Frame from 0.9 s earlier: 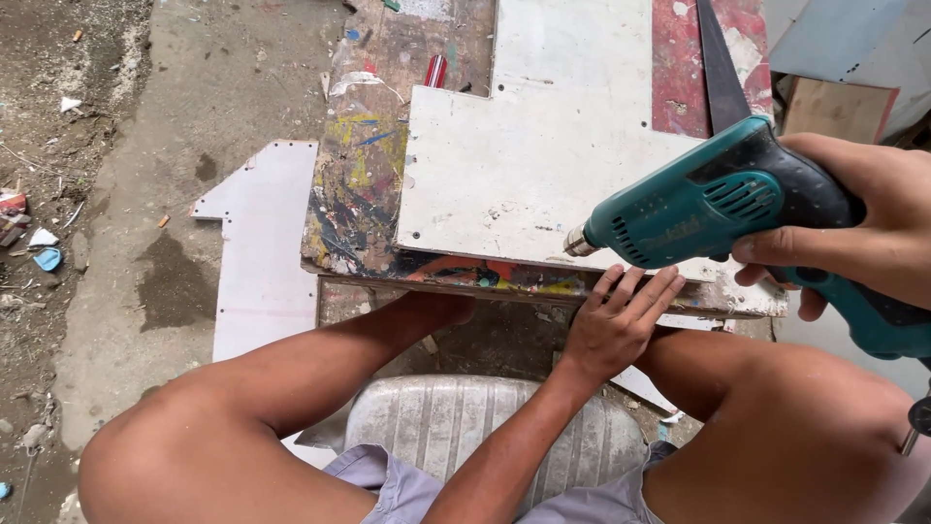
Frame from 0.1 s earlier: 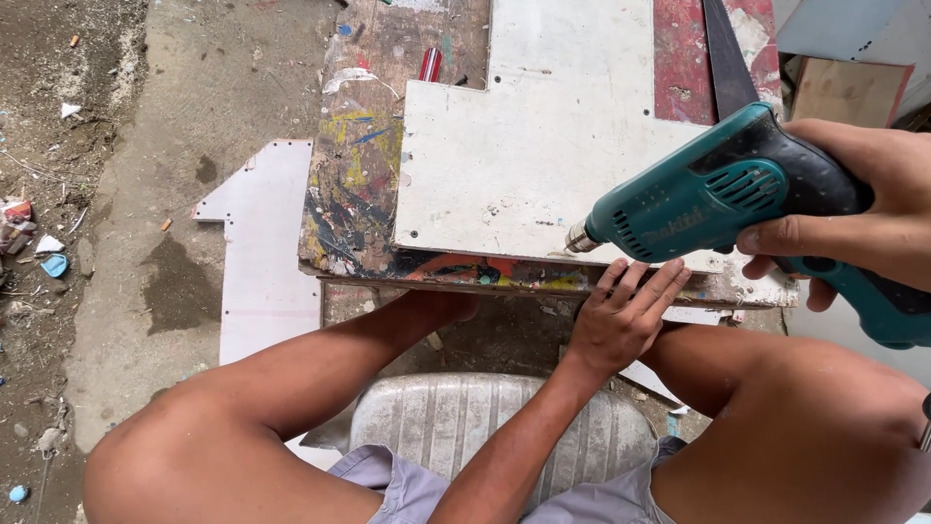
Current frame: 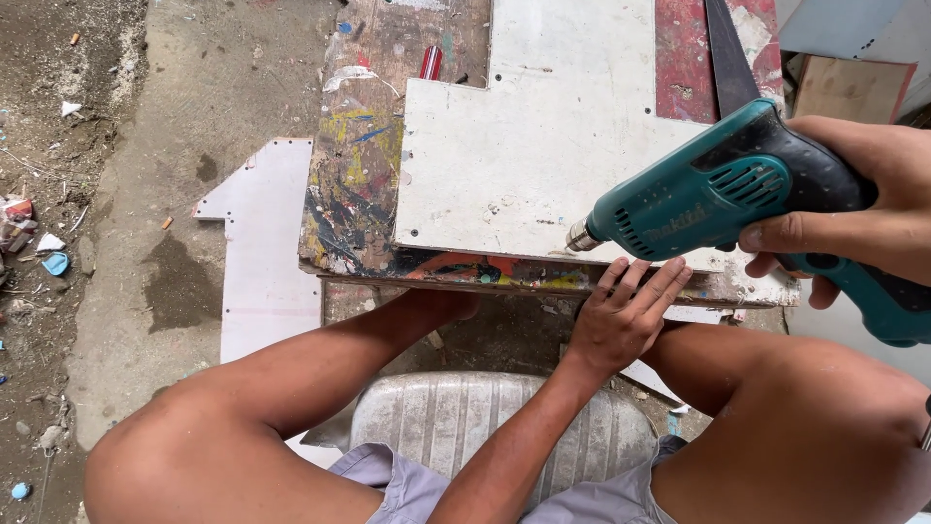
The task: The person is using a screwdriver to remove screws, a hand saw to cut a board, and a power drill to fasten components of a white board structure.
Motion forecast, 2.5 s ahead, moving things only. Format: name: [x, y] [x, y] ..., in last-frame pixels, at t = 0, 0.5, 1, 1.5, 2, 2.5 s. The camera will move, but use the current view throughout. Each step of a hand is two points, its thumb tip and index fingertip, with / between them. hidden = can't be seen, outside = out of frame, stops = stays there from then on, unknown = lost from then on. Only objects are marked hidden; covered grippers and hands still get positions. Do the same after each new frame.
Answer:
teal power drill: [738, 189] [716, 179] [725, 184] [698, 184] [697, 188] [679, 202]
right hand: [739, 238]/[740, 185] [724, 226]/[725, 185] [727, 232]/[736, 174] [706, 232]/[721, 183] [705, 236]/[714, 180] [705, 250]/[694, 155]

